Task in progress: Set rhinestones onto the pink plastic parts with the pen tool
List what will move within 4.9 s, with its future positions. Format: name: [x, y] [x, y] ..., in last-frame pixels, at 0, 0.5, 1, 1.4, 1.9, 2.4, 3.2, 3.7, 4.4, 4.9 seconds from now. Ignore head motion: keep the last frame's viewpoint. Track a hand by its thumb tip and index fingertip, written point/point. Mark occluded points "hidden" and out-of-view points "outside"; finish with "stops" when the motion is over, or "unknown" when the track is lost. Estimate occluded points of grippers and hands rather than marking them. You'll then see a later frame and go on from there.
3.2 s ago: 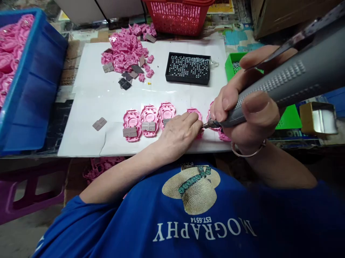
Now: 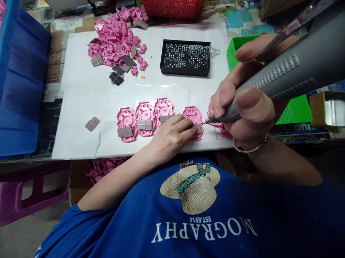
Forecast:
gray electric screwdriver pen tool: [286, 75] hidden hidden hidden hidden hidden hidden hidden [267, 96] [279, 82]
pink plastic shell with gray plate: [192, 123] [192, 123] [192, 123] [199, 121] [199, 121] [199, 122] stops
left hand: [195, 133]/[197, 131] [195, 134]/[196, 131] [195, 134]/[197, 132] [199, 132]/[204, 130] [200, 132]/[205, 129] [199, 131]/[205, 129] [199, 133]/[202, 130] [197, 133]/[200, 129] [194, 130]/[201, 122] [194, 130]/[200, 120]

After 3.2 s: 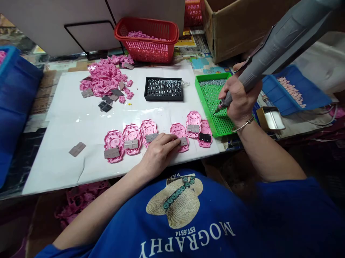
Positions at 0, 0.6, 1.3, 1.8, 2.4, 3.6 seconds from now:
gray electric screwdriver pen tool: [279, 44] [224, 109] [202, 117] [203, 110] [285, 51] [238, 97]
left hand: [180, 146]/[182, 143] [178, 147]/[181, 143] [176, 144]/[180, 137] [176, 144]/[179, 136] [177, 146]/[180, 140] [176, 148]/[178, 129]
right hand: [226, 80]/[235, 71] [208, 109]/[210, 86] [180, 130]/[187, 105] [178, 135]/[181, 111] [238, 73]/[247, 66] [229, 78]/[230, 63]

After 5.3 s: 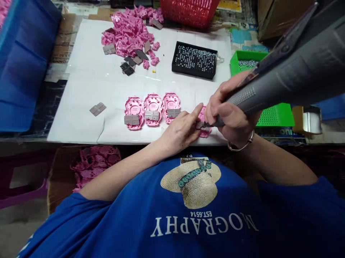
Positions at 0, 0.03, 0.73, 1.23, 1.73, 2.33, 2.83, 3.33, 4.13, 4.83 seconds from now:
gray electric screwdriver pen tool: [275, 79] [278, 74] outside outside outside outside outside outside [281, 60] [267, 60]
left hand: [199, 129]/[207, 111] [199, 129]/[207, 111] [206, 135]/[210, 127] [207, 135]/[210, 127] [205, 135]/[207, 129] [203, 135]/[208, 129] [203, 135]/[209, 129] [203, 135]/[208, 129] [204, 135]/[205, 130] [204, 135]/[204, 132]
right hand: [214, 109]/[214, 85] [214, 109]/[214, 85] [323, 44]/[332, 36] [310, 50]/[319, 44] outside [309, 48]/[322, 40] [313, 47]/[324, 38] [310, 49]/[324, 39] [228, 82]/[235, 57] [212, 89]/[217, 66]

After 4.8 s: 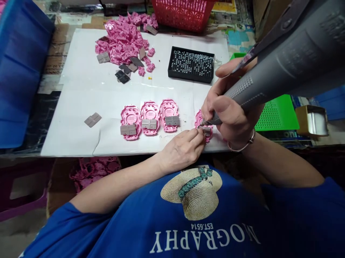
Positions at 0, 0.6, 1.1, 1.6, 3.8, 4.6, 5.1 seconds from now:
gray electric screwdriver pen tool: [272, 72] hidden outside outside [326, 81] [286, 64] [343, 49]
pink plastic shell with gray plate: [204, 126] [202, 117] [208, 104] stops
pink plastic shell with gray plate: [170, 116] [170, 116] [171, 114] [182, 120] [192, 123] stops
left hand: [205, 144]/[204, 139] [197, 135]/[201, 129] [179, 121]/[183, 114] [184, 129]/[188, 126] [188, 131]/[193, 126] [189, 132]/[192, 126] [189, 133]/[193, 129]

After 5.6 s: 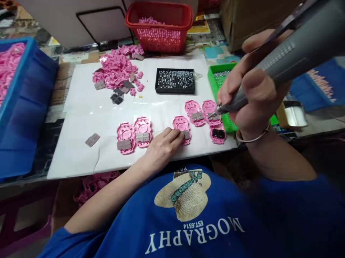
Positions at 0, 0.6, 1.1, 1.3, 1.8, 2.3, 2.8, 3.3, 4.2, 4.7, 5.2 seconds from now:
gray electric screwdriver pen tool: [286, 59] [336, 27] [337, 24] [337, 25] [337, 25] [235, 103] [214, 106] [223, 99] [343, 24] outside [239, 96]
left hand: [180, 140]/[184, 136] [184, 138]/[189, 135] [185, 138]/[189, 135] [184, 138]/[188, 135] [183, 139]/[187, 133] [179, 137]/[186, 124] [180, 137]/[184, 121] [180, 137]/[185, 123] [182, 138]/[186, 130] [181, 139]/[186, 128] [181, 143]/[179, 117]
right hand: [237, 78]/[246, 52] [266, 62]/[278, 51] [265, 64]/[276, 53] [265, 64]/[278, 53] [275, 57]/[288, 43] [222, 104]/[225, 77] [188, 121]/[192, 96] [187, 125]/[187, 106] [267, 64]/[280, 55] [271, 60]/[288, 47] [202, 114]/[204, 68]

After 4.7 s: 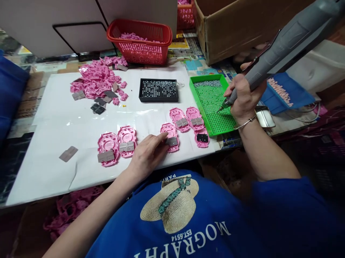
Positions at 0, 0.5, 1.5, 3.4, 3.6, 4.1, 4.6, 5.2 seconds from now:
gray electric screwdriver pen tool: [279, 49] [201, 109] [182, 113] [216, 96] [181, 109] [166, 107] [198, 97] [242, 83]
left hand: [166, 146]/[169, 136] [166, 151]/[162, 125] [167, 149]/[164, 128] [175, 158]/[179, 148] [175, 159]/[180, 147] [175, 158]/[181, 147] [175, 158]/[180, 147] [172, 148]/[174, 138]
right hand: [234, 76]/[245, 66] [171, 125]/[176, 84] [155, 140]/[155, 119] [207, 85]/[208, 62] [163, 116]/[167, 94] [143, 125]/[152, 102] unknown

